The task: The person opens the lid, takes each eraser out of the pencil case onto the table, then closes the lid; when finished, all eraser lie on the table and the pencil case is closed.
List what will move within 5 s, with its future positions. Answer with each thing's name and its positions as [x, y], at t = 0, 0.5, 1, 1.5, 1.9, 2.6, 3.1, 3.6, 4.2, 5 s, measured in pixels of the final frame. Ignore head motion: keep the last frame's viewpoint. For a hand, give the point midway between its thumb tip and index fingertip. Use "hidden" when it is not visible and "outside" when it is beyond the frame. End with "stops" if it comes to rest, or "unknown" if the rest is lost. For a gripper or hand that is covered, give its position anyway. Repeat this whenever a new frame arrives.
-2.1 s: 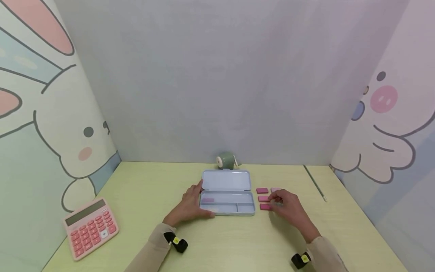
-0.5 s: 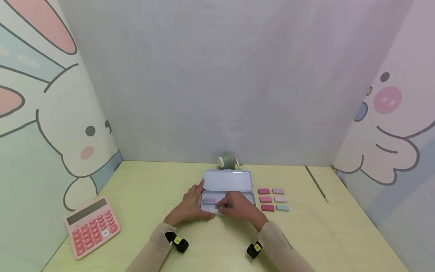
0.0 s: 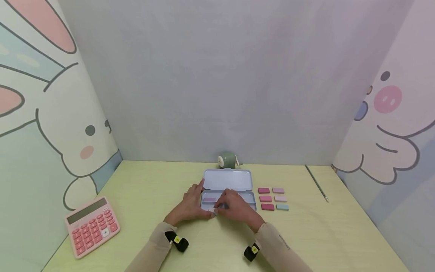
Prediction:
white eraser: [214, 209] [215, 208] [218, 203] [234, 203] [244, 204] [269, 210] [269, 216] stops
right hand: [215, 213] [215, 212] [219, 206] [233, 206] [247, 206] [271, 215] [273, 220] [273, 219] [240, 204] [217, 205]

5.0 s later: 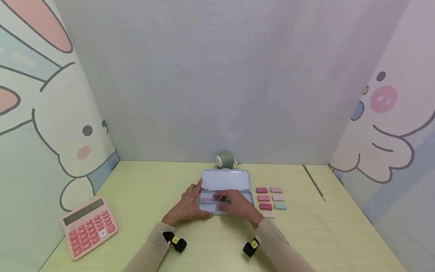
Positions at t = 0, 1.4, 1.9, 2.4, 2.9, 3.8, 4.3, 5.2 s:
purple eraser: [208, 199] [208, 199] [208, 198] [220, 197] [235, 200] [263, 205] [273, 209] [282, 214]
right hand: [215, 205] [208, 204] [209, 204] [220, 201] [236, 204] [266, 209] [277, 214] [287, 220]

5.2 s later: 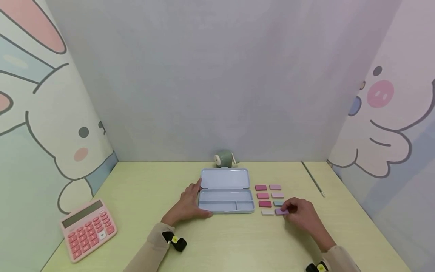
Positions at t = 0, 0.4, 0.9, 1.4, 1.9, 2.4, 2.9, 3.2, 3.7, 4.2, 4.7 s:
right hand: [287, 217] [286, 217] [285, 214] [271, 191] [260, 180] [253, 177] [253, 175] [254, 172] [252, 189] [250, 201] [249, 202]

